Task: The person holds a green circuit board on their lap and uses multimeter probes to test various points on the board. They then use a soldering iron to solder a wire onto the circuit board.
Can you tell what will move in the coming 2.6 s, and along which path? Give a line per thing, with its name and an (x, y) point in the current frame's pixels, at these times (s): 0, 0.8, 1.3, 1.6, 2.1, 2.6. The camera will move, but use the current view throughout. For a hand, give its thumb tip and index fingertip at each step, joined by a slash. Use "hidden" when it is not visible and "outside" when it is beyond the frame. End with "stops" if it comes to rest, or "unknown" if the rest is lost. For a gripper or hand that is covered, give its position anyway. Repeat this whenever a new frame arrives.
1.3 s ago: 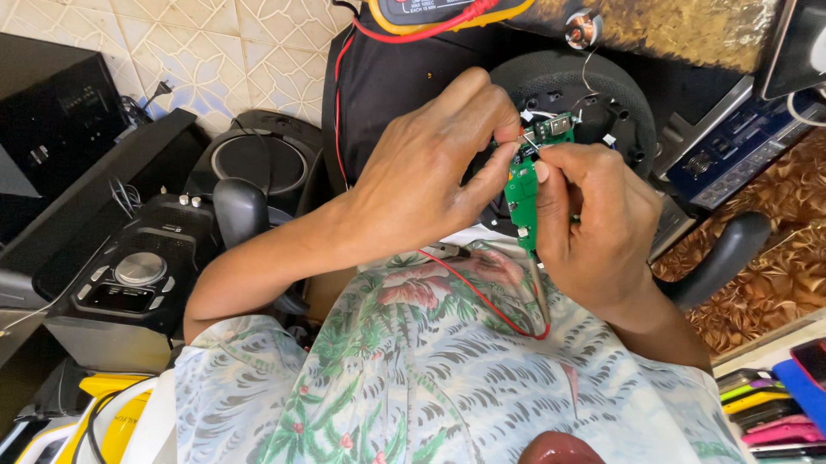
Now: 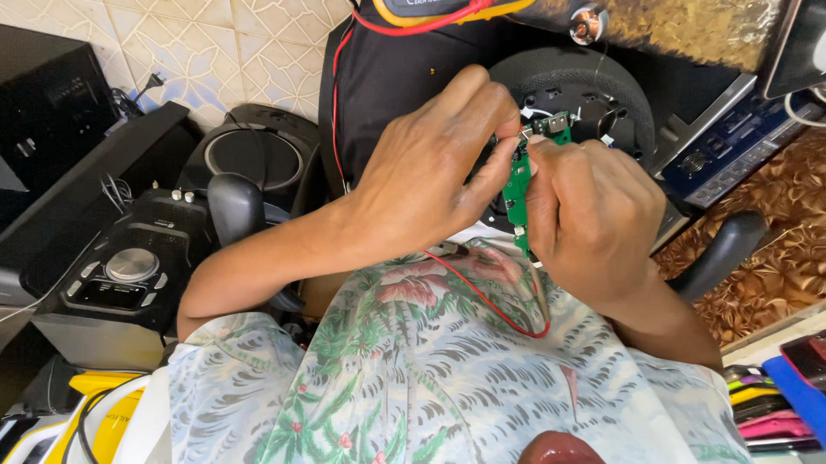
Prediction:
green circuit board: (534, 178) (555, 198) (565, 221) (560, 237) (584, 229) (620, 265)
solder spool with orange label: (821, 53) (821, 53) (821, 53) (821, 53) (821, 53) (542, 209)
left hand: (512, 139)/(500, 137) (519, 155)/(515, 152) (506, 185)/(502, 192) (505, 198)/(493, 205) (531, 199)/(522, 202) (624, 368)/(654, 292)
right hand: (540, 157)/(537, 156) (720, 82)/(712, 77) (821, 87)/(806, 62) unknown

